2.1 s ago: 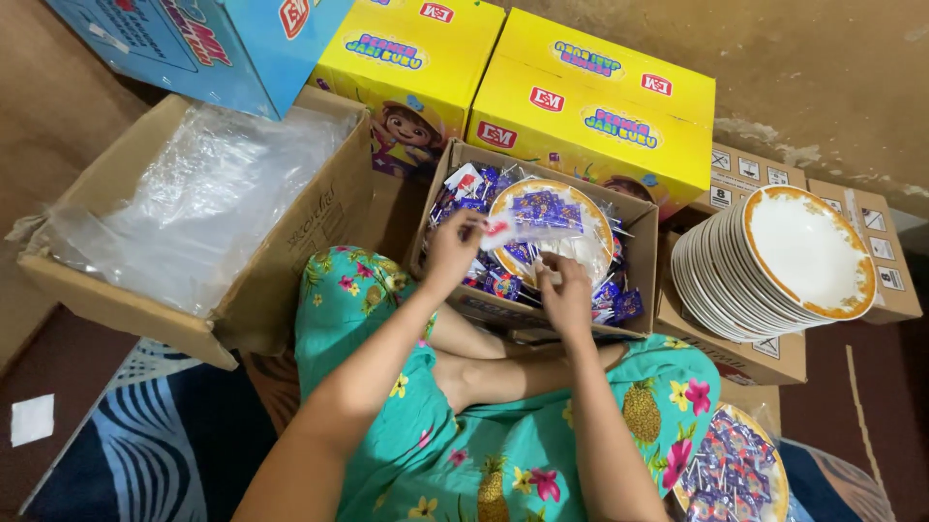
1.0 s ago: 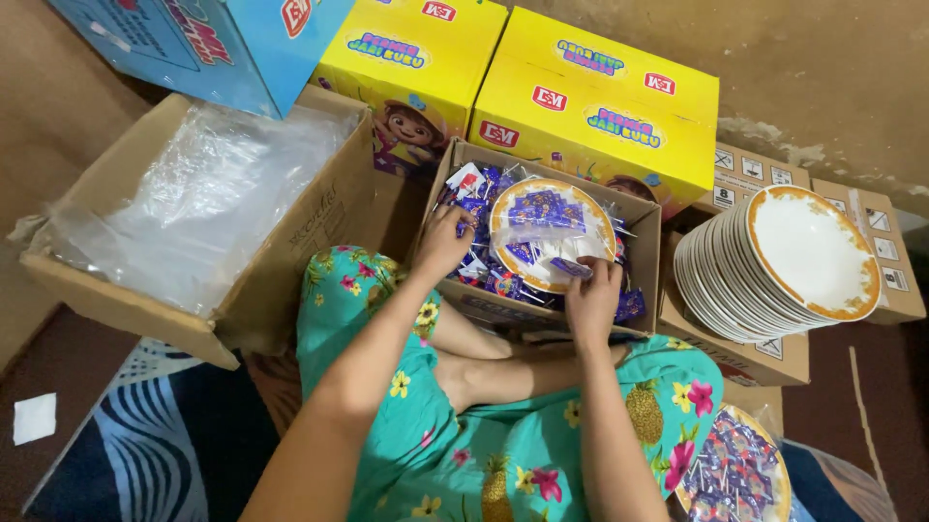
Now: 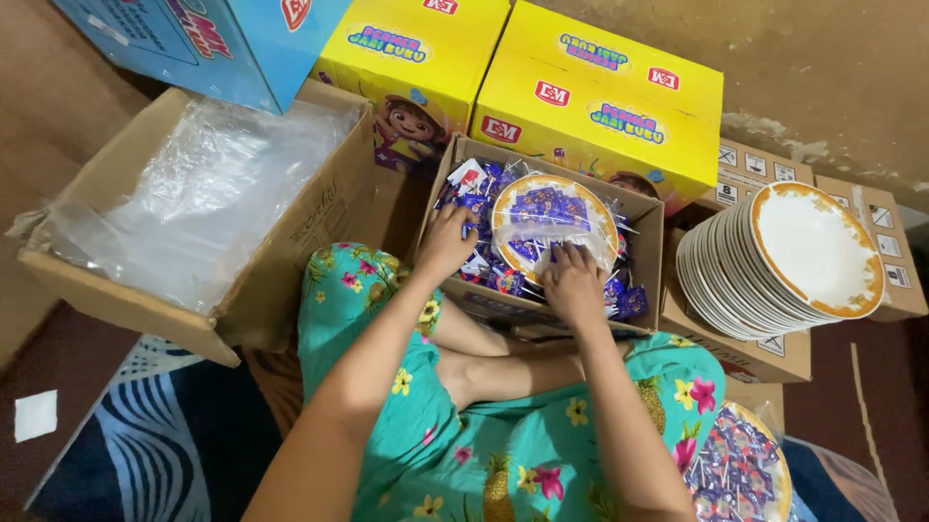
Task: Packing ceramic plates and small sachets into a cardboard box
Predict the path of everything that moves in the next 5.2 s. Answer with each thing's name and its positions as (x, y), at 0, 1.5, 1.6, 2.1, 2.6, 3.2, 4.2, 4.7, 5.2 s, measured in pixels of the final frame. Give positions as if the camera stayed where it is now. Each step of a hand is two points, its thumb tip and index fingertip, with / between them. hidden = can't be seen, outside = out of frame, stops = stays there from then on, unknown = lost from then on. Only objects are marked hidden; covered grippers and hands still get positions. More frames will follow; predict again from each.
purple and white lollipop sachet: hidden (468, 211) (460, 208) (512, 258) (531, 249) stops
left hand: (474, 232)/(473, 224) (478, 214)/(473, 211) (472, 203)/(462, 209) (512, 262)/(502, 243) (459, 212)/(465, 201) (466, 243)/(467, 245) (489, 240)/(490, 227) (494, 281)/(495, 253) (475, 223)/(470, 217)
right hand: (548, 274)/(555, 250) (542, 273)/(544, 257) (544, 272)/(547, 258) (533, 281)/(532, 271) (561, 271)/(556, 260) (529, 273)/(524, 262) (551, 266)/(546, 256) (523, 289)/(521, 281) (576, 280)/(579, 279)

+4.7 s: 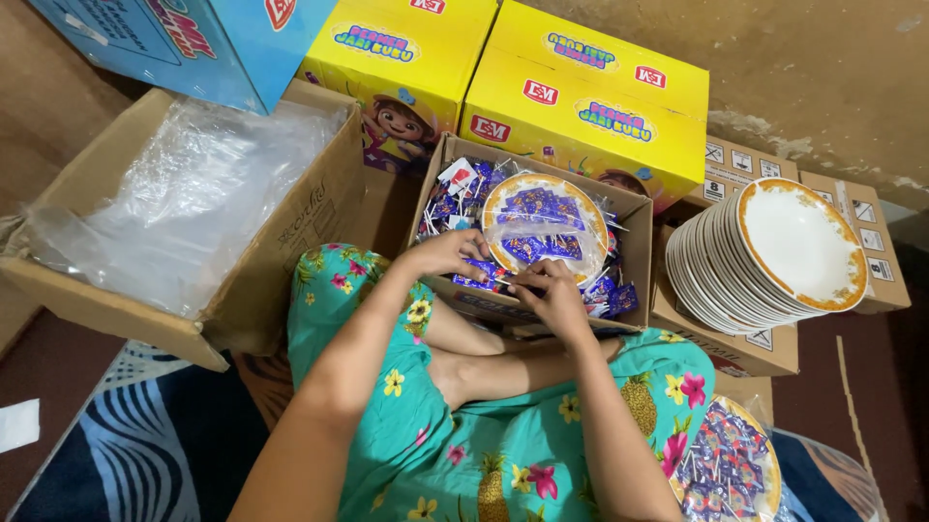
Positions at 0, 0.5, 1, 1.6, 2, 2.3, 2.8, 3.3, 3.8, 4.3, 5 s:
purple and white lollipop sachet: hidden hidden hidden hidden hidden hidden (467, 234) (472, 227) (512, 249) (556, 255) (560, 250)
left hand: (486, 281)/(486, 253) (465, 224)/(461, 217) (464, 230)/(462, 223) (449, 214)/(455, 204) (448, 240)/(453, 234) (454, 241)/(454, 237) (459, 217)/(461, 203) (464, 227)/(462, 194) (498, 238)/(494, 224) (457, 238)/(465, 223) (452, 207)/(446, 196)
right hand: (514, 289)/(513, 281) (567, 279)/(570, 277) (550, 262)/(553, 256) (524, 262)/(551, 242) (531, 263)/(545, 245) (533, 268)/(541, 253) (535, 268)/(539, 258) (537, 267)/(538, 259) (527, 261)/(536, 238) (568, 258)/(567, 250) (551, 278)/(566, 255)

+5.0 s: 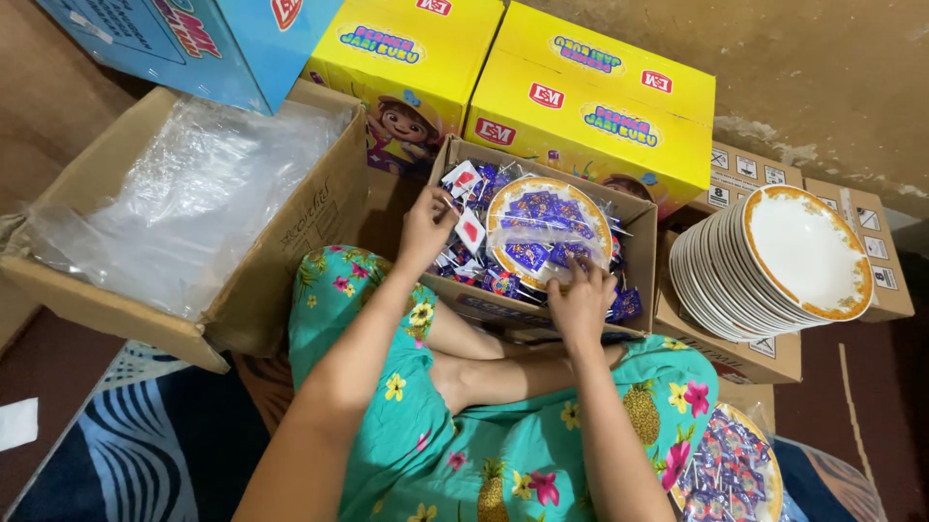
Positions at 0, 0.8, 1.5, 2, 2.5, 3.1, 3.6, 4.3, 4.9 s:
purple and white lollipop sachet: (470, 229) (498, 258) (548, 259) (561, 266) (561, 266) (561, 266) hidden hidden hidden
purple and white lollipop sachet: hidden hidden hidden hidden hidden (485, 234) (513, 274) (560, 268) (559, 264)
left hand: (455, 212)/(450, 201) (480, 233)/(476, 226) (478, 222)/(475, 229) (446, 220)/(448, 214) (451, 249)/(458, 246) (457, 215)/(460, 212) (494, 259)/(488, 251) (461, 223)/(462, 221) (463, 230)/(465, 224)
right hand: (553, 284)/(568, 261) (541, 279)/(546, 264) (562, 274)/(582, 256) (583, 277)/(574, 274) (559, 282)/(559, 276) (556, 282)/(558, 275) (520, 289)/(522, 270) (567, 277)/(571, 269) (552, 282)/(556, 274)

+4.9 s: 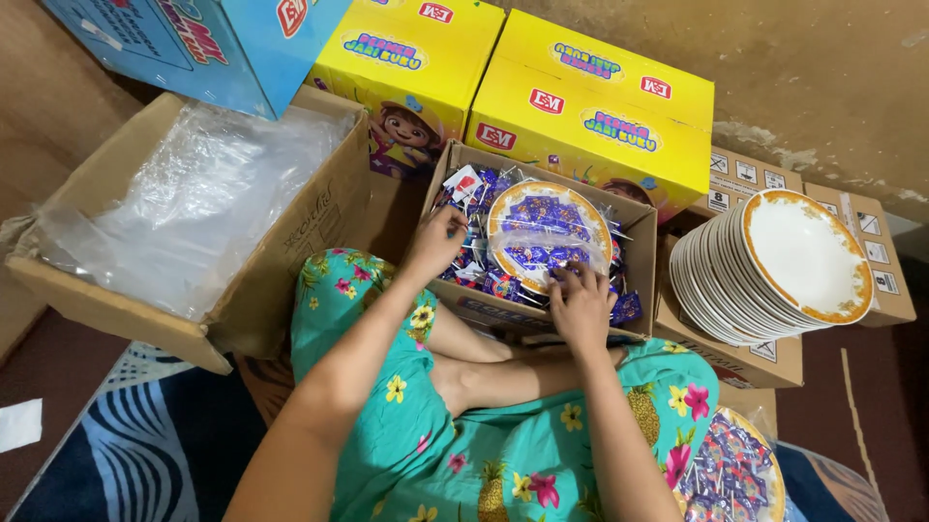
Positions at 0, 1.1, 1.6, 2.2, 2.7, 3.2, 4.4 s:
left hand: (465, 232)/(467, 226) (453, 255)/(460, 255) (450, 260)/(459, 260) (458, 236)/(469, 236) (447, 240)/(470, 215) (444, 251)/(443, 257) (459, 228)/(471, 210)
right hand: (553, 284)/(557, 276) (556, 286)/(561, 274) (553, 287)/(559, 275) (549, 285)/(550, 273) (551, 285)/(551, 274) (551, 286)/(551, 275) (613, 287)/(612, 280)

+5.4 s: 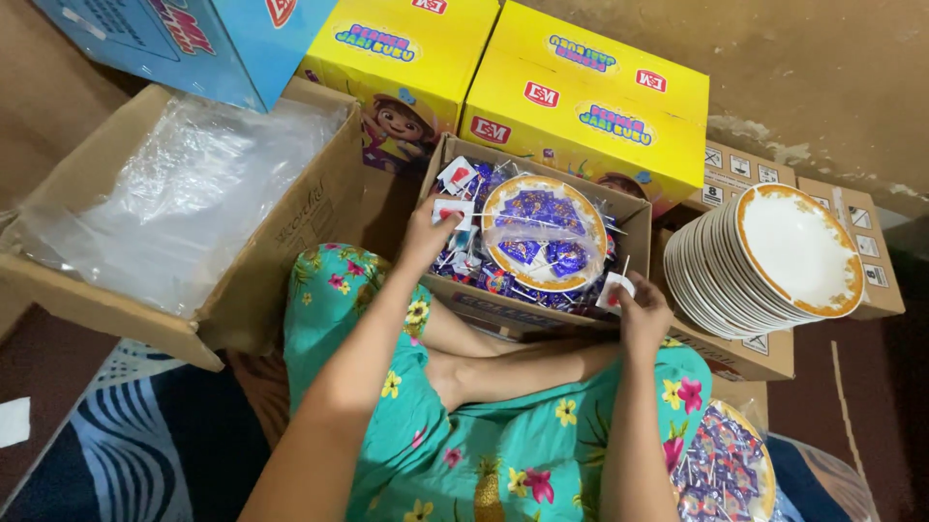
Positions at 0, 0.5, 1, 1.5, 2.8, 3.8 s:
purple and white lollipop sachet: (615, 293) (562, 259) (556, 261) (566, 258) (566, 258) hidden
purple and white lollipop sachet: (453, 213) (457, 220) (487, 238) (495, 268) (534, 258) hidden
left hand: (458, 216)/(456, 202) (456, 222)/(458, 208) (480, 241)/(480, 222) (490, 266)/(489, 243) (461, 208)/(457, 188) (487, 202)/(488, 183)
right hand: (615, 284)/(632, 273) (555, 277)/(550, 271) (554, 278)/(551, 261) (516, 281)/(515, 274) (604, 265)/(601, 254) (599, 297)/(601, 281)

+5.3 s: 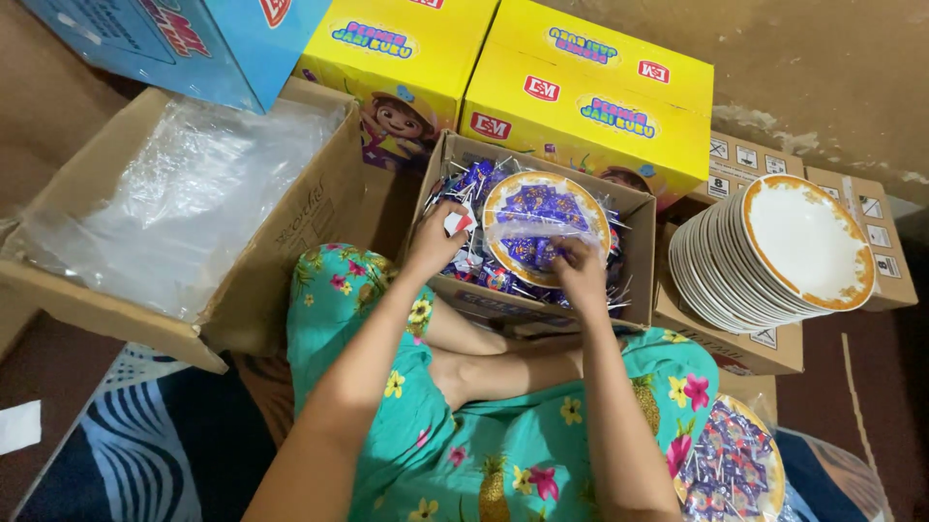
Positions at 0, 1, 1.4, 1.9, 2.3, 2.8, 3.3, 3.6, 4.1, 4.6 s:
white sachet with red lollipop: (459, 222) (460, 218) (461, 219) (497, 252) (551, 258) (557, 255) (553, 252) (551, 254) (559, 255) (559, 255)
left hand: (466, 238)/(467, 215) (455, 232)/(462, 213) (454, 229)/(456, 206) (482, 252)/(488, 229) (470, 243)/(476, 223) (455, 223)/(457, 209) (398, 197)/(407, 190) (396, 193)/(411, 187) (472, 208)/(482, 187) (478, 204)/(491, 184)
right hand: (554, 257)/(550, 240) (559, 269)/(557, 250) (561, 262)/(556, 254) (538, 259)/(538, 241) (570, 263)/(574, 255) (564, 264)/(561, 251) (549, 261)/(549, 247) (555, 264)/(551, 255) (646, 259)/(643, 245) (648, 260)/(650, 249)

